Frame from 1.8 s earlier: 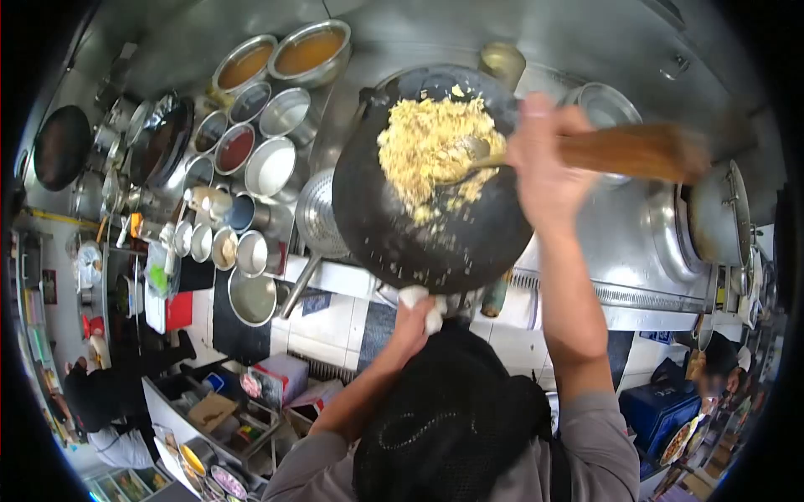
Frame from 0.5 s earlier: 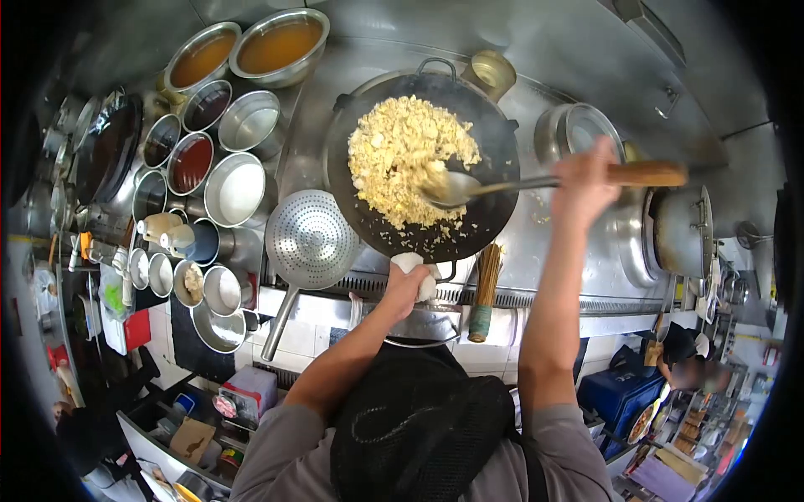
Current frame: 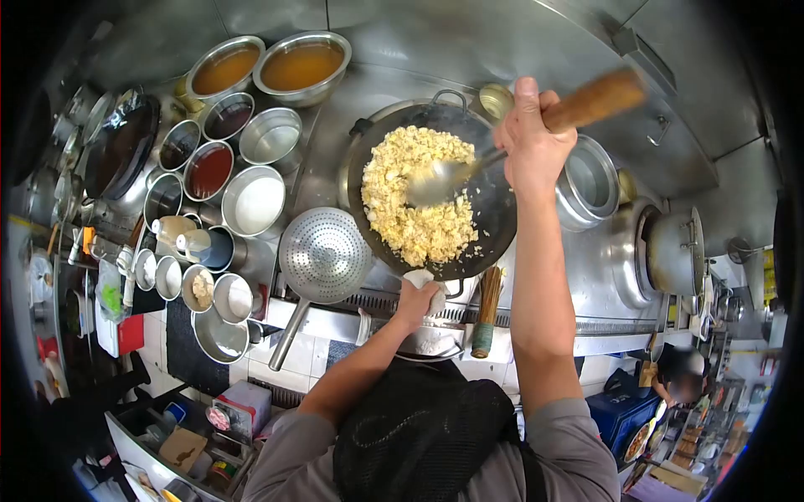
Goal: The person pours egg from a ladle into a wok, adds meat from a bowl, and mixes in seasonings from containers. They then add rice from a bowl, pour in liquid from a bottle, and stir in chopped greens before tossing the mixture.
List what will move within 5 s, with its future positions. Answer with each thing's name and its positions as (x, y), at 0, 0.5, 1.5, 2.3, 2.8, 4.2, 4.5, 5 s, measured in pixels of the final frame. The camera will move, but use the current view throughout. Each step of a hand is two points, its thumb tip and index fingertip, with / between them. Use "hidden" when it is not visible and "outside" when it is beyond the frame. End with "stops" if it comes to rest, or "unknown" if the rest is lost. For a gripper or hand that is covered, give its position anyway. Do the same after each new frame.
black wok: (433, 191) (435, 191) (436, 191) (439, 194) (450, 256) (434, 193) stops
metal ladle with wooden handle: (509, 148) (440, 251) (512, 178) (484, 180) (541, 301) (526, 229) (507, 196) (495, 163)
white cloth: (426, 287) (417, 280) (417, 288) (419, 285) (444, 333) (420, 290) stops
left hand: (437, 279)/(427, 271) (438, 275)/(436, 271) (427, 284)/(425, 273) (430, 275)/(430, 272) (452, 326)/(453, 325) (429, 282)/(420, 266) stops
right hand: (512, 82)/(521, 119) (402, 253)/(436, 265) (544, 141)/(534, 159) (487, 121)/(493, 152) (532, 271)/(534, 294) (567, 197)/(562, 221) (555, 161)/(546, 185) (494, 90)/(508, 118)

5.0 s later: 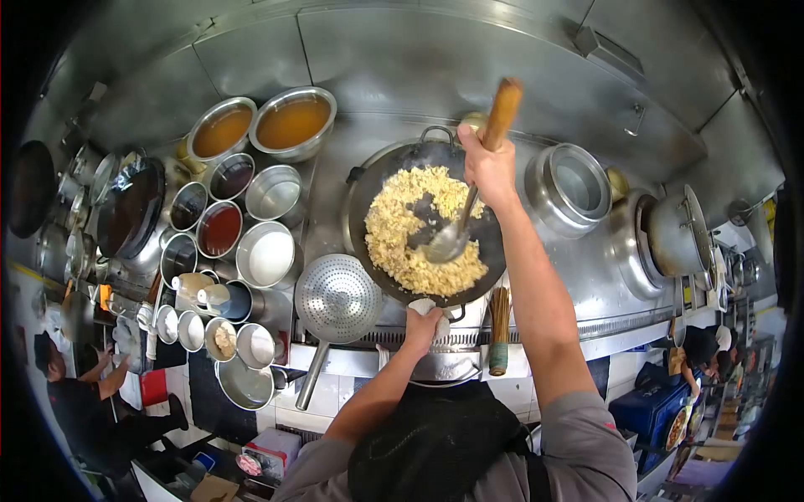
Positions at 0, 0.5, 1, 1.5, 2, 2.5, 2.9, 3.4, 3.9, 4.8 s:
black wok: (430, 223) (435, 224) (433, 227) (431, 224) (429, 224) (435, 242) (441, 276) (444, 265) (433, 226) (431, 224)
metal ladle with wooden handle: (474, 191) (439, 259) (510, 233) (518, 216) (463, 196) (507, 243) (545, 303) (612, 270) (503, 282) (504, 200)
white cloth: (430, 315) (429, 312) (429, 313) (431, 315) (431, 312) (439, 323) (457, 374) (456, 368) (439, 315) (438, 314)
left hand: (440, 307)/(432, 300) (439, 303)/(431, 296) (441, 306)/(436, 293) (438, 311)/(433, 300) (441, 301)/(436, 296) (447, 314)/(446, 309) (461, 363)/(457, 354) (464, 358)/(452, 341) (443, 305)/(437, 296) (445, 304)/(433, 298)
right hand: (462, 125)/(478, 148) (400, 270)/(409, 260) (496, 217)/(503, 240) (548, 182)/(543, 199) (453, 142)/(465, 165) (505, 184)/(517, 206) (537, 275)/(540, 298) (639, 222)/(630, 244) (496, 256)/(503, 276) (523, 124)/(531, 154)

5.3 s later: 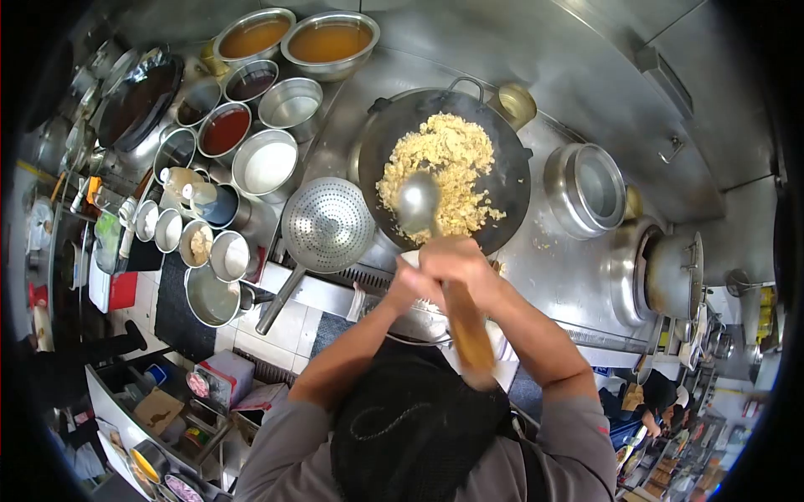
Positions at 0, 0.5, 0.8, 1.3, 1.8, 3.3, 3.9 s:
metal ladle with wooden handle: (440, 251) (548, 208) (515, 183) (525, 166) (504, 193) (492, 264) (556, 265)
white cloth: (412, 264) (338, 301) stops
small steel bowl: hidden hidden hidden hidden outside (265, 483) (481, 166)
left hand: (432, 266)/(412, 249) (345, 315)/(335, 290) (340, 303)/(326, 279) (341, 366)/(311, 354) (335, 431)/(322, 430) (270, 483)/(263, 481) (423, 173)/(428, 165)
right hand: (412, 258)/(444, 266) (593, 176)/(582, 199) (549, 139)/(546, 160) (525, 88)/(533, 111) (531, 159)/(529, 146) (489, 288)/(491, 259) (574, 308)/(578, 283)

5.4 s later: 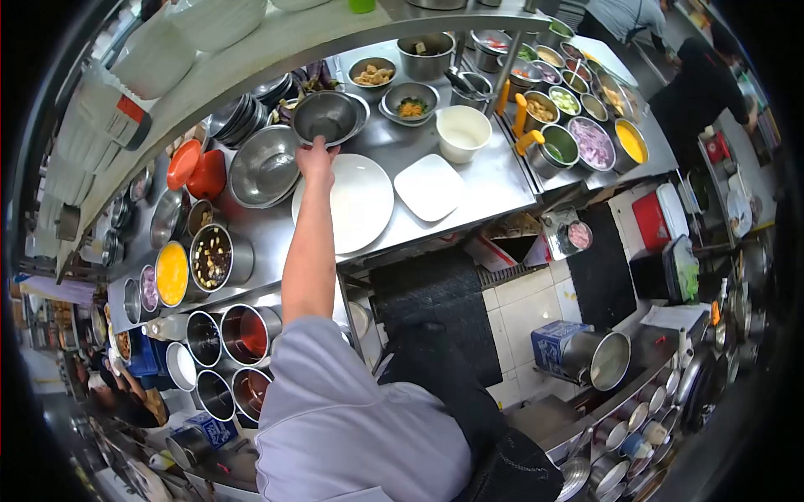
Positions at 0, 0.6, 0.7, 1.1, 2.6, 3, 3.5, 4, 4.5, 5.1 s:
white cloth: (542, 461) (542, 461) (542, 461) (542, 461) outside outside outside outside outside outside
small steel bowl: (325, 119) (361, 113) stops
left hand: (320, 131)/(315, 133) (545, 337)/(545, 329) (547, 401)/(553, 394) (553, 464)/(564, 456) outside outside outside outside outside outside
right hand: (523, 482)/(534, 482) outside outside outside outside outside outside outside outside outside

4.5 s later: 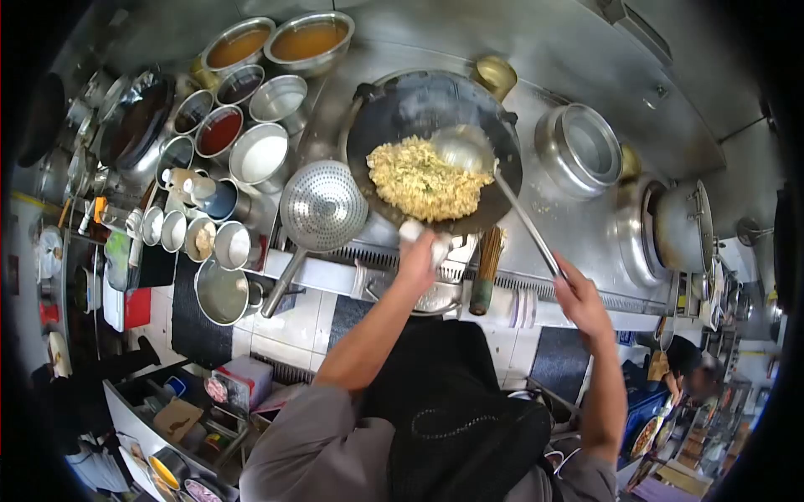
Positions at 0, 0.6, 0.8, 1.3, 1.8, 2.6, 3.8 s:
black wok: (432, 157) (434, 199) (430, 185) (435, 147) (434, 148) hidden hidden
metal ladle with wooden handle: (525, 223) (514, 271) (495, 223) (522, 206) (505, 196) hidden hidden
white cloth: (425, 240) (415, 282) (416, 296) (417, 231) (341, 271) hidden hidden
left hand: (434, 235)/(433, 228) (427, 272)/(428, 267) (427, 290)/(423, 279) (426, 214)/(420, 215) (345, 279)/(331, 270) outside outside
right hand: (555, 280)/(556, 256) (560, 308)/(550, 277) (523, 265)/(521, 239) (547, 261)/(550, 234) (522, 226)/(514, 201) (310, 414)/(287, 415) (231, 487)/(229, 488)

